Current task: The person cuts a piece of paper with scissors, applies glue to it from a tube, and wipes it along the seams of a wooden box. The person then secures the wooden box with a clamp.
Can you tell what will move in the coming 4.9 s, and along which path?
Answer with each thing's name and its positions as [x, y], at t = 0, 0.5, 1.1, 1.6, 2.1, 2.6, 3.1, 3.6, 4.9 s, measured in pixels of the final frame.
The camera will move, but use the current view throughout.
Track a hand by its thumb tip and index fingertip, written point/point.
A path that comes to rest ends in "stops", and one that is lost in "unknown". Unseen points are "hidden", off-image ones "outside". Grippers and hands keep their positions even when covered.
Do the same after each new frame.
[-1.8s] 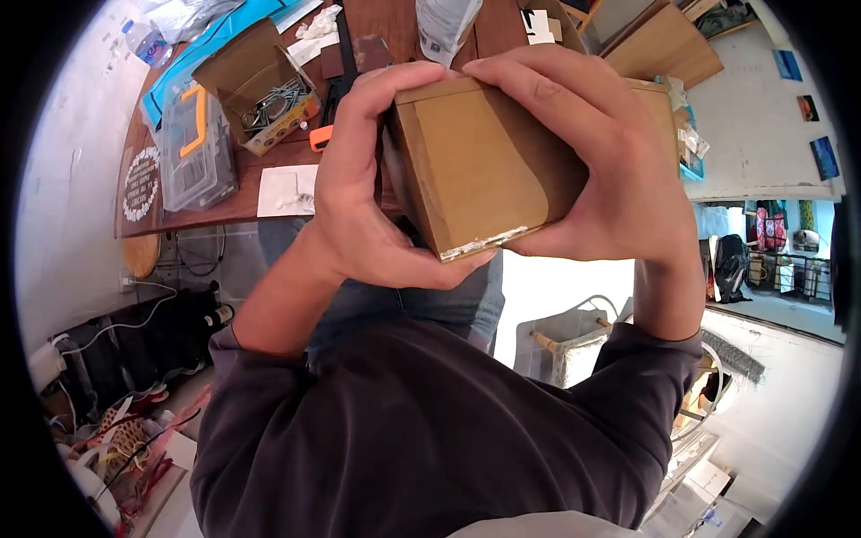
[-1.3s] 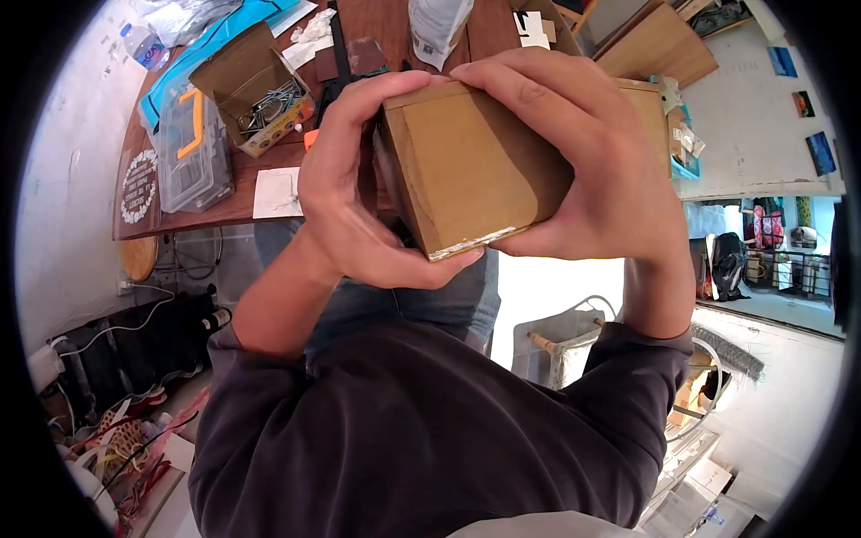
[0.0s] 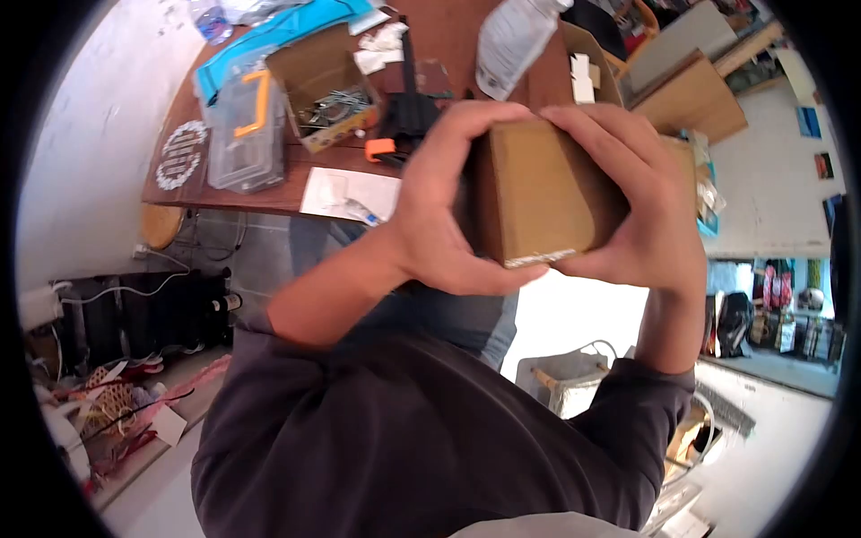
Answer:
wooden box with compartments: [554, 192] [531, 174] [542, 152] [553, 159] stops
black and orange bar clamp: [408, 118] [409, 112] [409, 94] [240, 144] [147, 256] [92, 224] [82, 213] [87, 189] [63, 183]
left hand: [532, 266]/[517, 112] [406, 163]/[377, 124] [396, 111]/[382, 87] [214, 201]/[184, 122] [145, 310]/[108, 254] [121, 306]/[108, 285] [87, 287]/[75, 272] [111, 282]/[110, 278] [80, 280]/[82, 275]
right hand: [562, 237]/[557, 119] [551, 222]/[544, 99] [549, 169]/[547, 60] [413, 293]/[414, 31] [206, 293]/[202, 228] [145, 260]/[150, 197] [138, 252]/[149, 187] [147, 205]/[148, 135] [121, 217]/[128, 138]

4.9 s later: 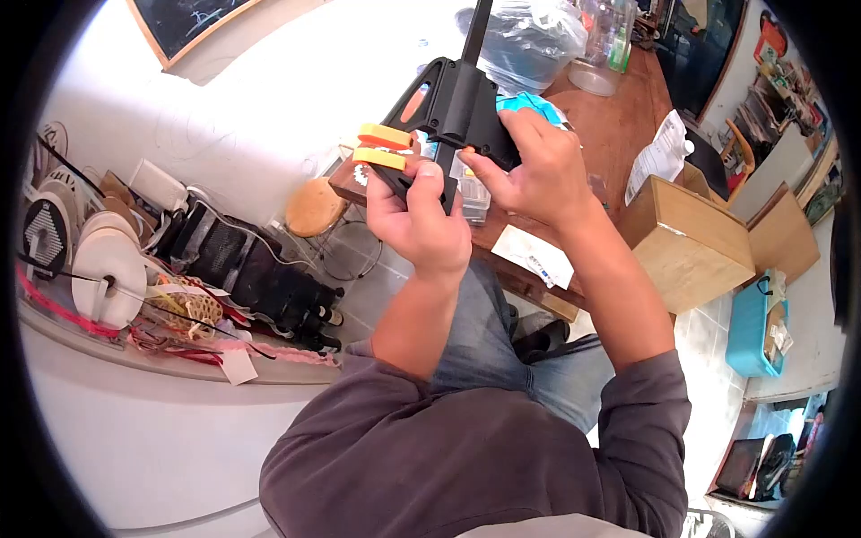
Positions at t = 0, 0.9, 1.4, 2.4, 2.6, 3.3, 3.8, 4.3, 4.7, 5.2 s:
black and orange bar clamp: [457, 105] [406, 142] [506, 109] [496, 130] [485, 115] [484, 93] [476, 110] [480, 104] [475, 89] [489, 105]
left hand: [418, 163]/[414, 162] [450, 180]/[445, 129] [486, 156]/[457, 87] [475, 172]/[441, 138] [465, 151]/[435, 123] [465, 136]/[426, 113] [465, 146]/[425, 131] [469, 138]/[432, 125] [457, 134]/[434, 104] [465, 154]/[443, 105]
right hand: [463, 159]/[500, 124] [438, 194]/[448, 147] [475, 159]/[505, 118] [522, 159]/[520, 156] [515, 151]/[510, 151] [535, 115]/[507, 144] [509, 122]/[500, 164] [503, 125]/[499, 157] [497, 129]/[479, 146] [516, 133]/[511, 161]

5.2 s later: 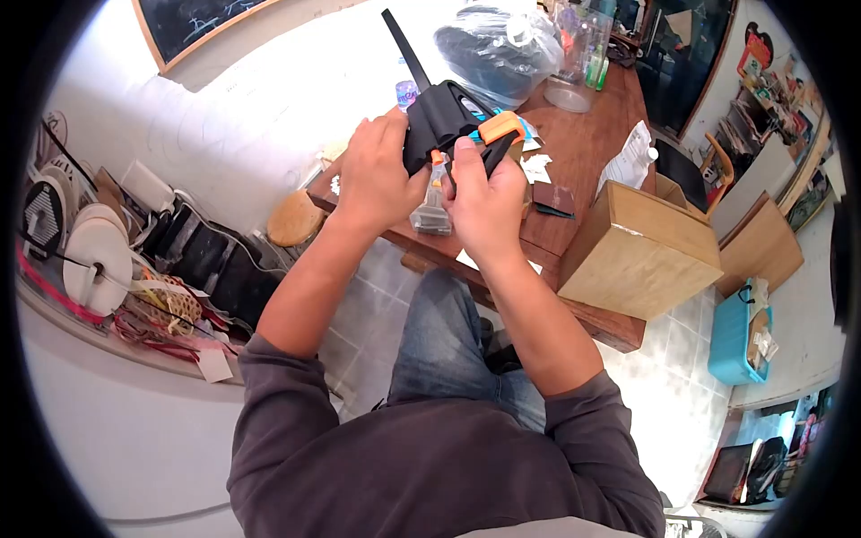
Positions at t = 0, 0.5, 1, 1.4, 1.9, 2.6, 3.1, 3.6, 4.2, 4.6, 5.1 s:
wooden box with compartments: [639, 249] [639, 249] [639, 249] [639, 249] [639, 249] [636, 294] [609, 309] [612, 317] stops
black and orange bar clamp: [443, 116] [436, 128] [410, 140] [518, 140] [620, 158] [451, 259] [464, 338] [522, 328] [529, 322] [521, 320] [520, 367]
left hand: [423, 162]/[404, 118] [430, 164]/[404, 137] [391, 141]/[365, 129] [486, 141]/[464, 101] [614, 127]/[595, 88] [455, 242]/[428, 201] [465, 346]/[470, 376] [506, 345]/[501, 370] [507, 342]/[507, 365] [497, 339]/[503, 363] [504, 383]/[503, 379]
right hand: [463, 139]/[459, 166] [459, 154]/[454, 178] [462, 188]/[460, 213] [555, 225]/[516, 234] [657, 242]/[696, 198] [623, 333]/[647, 293] [590, 333]/[607, 302] [590, 342]/[617, 321] [494, 343]/[524, 332] [500, 346]/[531, 335] [510, 381]/[519, 376]

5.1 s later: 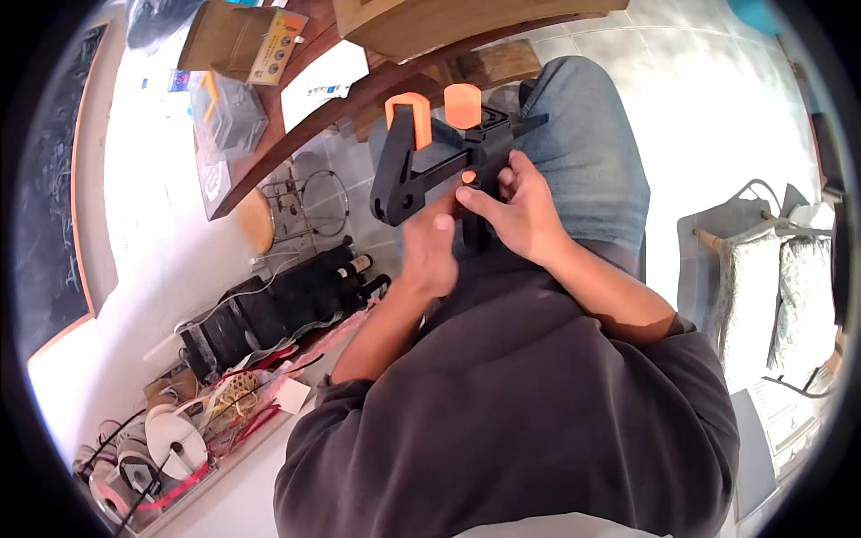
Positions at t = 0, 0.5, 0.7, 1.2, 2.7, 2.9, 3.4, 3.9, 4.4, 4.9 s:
wooden box with compartments: [457, 16] [457, 16] [457, 16] [457, 16] [457, 16] [457, 16] outside outside stops
black and orange bar clamp: [460, 159] [449, 162] [450, 168] [449, 175] [427, 105] [419, 105] [417, 101] [424, 118] [415, 112] [414, 108]
left hand: [441, 209]/[464, 189] [406, 201]/[404, 204] [409, 204]/[406, 208] [369, 237]/[370, 235] [470, 180]/[463, 153] [488, 189]/[488, 164] [468, 200]/[482, 170] [483, 199]/[490, 183] [469, 189]/[475, 174] [470, 191]/[475, 177]
right hand: [461, 192]/[480, 168] [454, 193]/[487, 153] [454, 193]/[485, 153] [477, 182]/[497, 161] [443, 148]/[450, 149] [442, 150]/[466, 152] [487, 14]/outside [484, 16]/outside [479, 16]/outside [483, 16]/outside

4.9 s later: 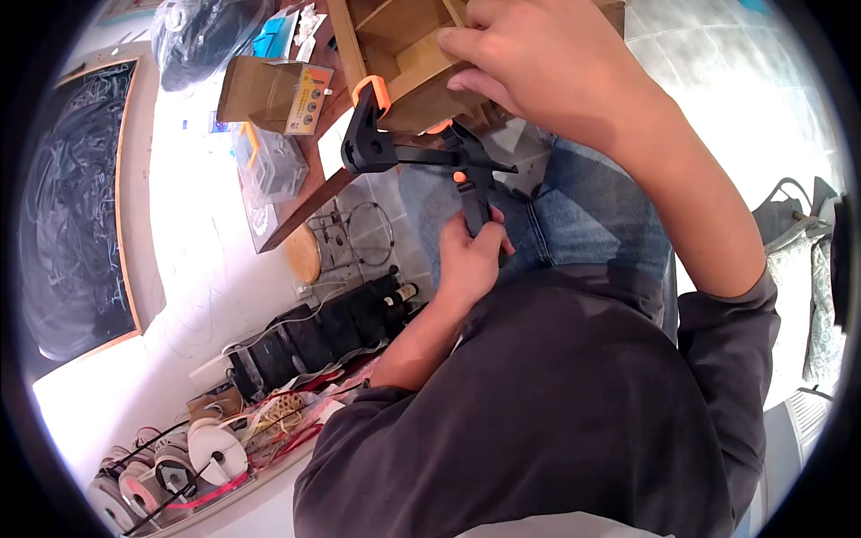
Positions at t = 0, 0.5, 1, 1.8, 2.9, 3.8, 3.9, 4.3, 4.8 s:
wooden box with compartments: [447, 56] [443, 57] [439, 56] [434, 58] [424, 42] [472, 63] stops
black and orange bar clamp: [439, 156] [438, 155] [438, 155] [426, 151] [447, 146] [434, 172] [433, 171] [430, 178] [447, 153]
left hand: [495, 231]/[500, 217] [498, 225]/[499, 215] [495, 226]/[500, 210] [485, 255]/[484, 210] [499, 270]/[495, 244] [479, 241]/[480, 224] [477, 238]/[479, 223] [480, 219]/[486, 232] [503, 203]/[506, 196]
right hand: [476, 80]/[492, 52] [481, 76]/[493, 49] [466, 79]/[477, 50] [427, 58]/[429, 17] [425, 96]/[433, 47] [493, 195]/[509, 163] [489, 198]/[503, 172] [483, 217]/[485, 213] [508, 185]/[492, 190]

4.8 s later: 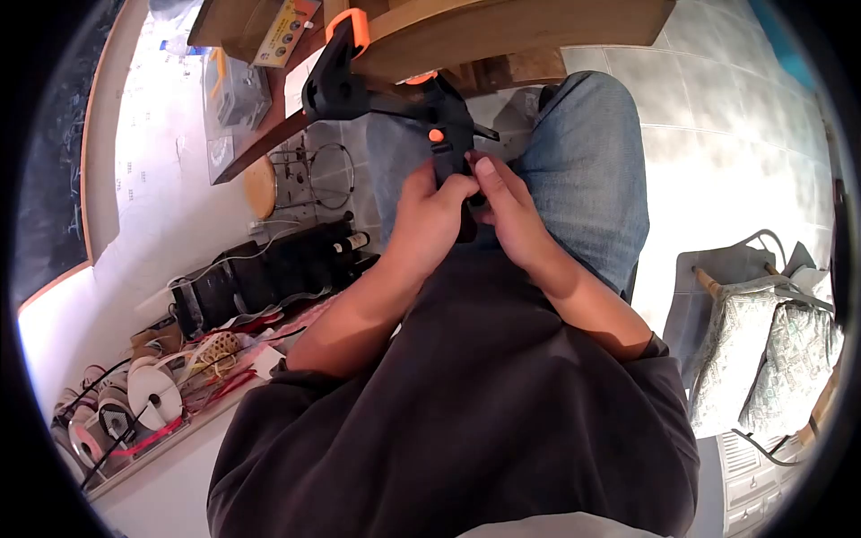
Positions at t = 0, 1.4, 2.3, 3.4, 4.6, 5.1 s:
black and orange bar clamp: [420, 110] [449, 98] [413, 114] [415, 109] [405, 105] [404, 103]
small piece of white paper: hidden [257, 80] [364, 87] [357, 82] [402, 58] [386, 69]
left hand: [469, 177]/[474, 170] [269, 80]/[262, 79] [368, 101]/[354, 109] [359, 100]/[342, 98] [400, 66]/[378, 64] [361, 87]/[358, 88]
right hand: [478, 159]/[461, 160] [462, 174]/[461, 181] [449, 199]/[444, 221] [435, 202]/[466, 242] [421, 224]/[436, 228] [418, 225]/[434, 229]

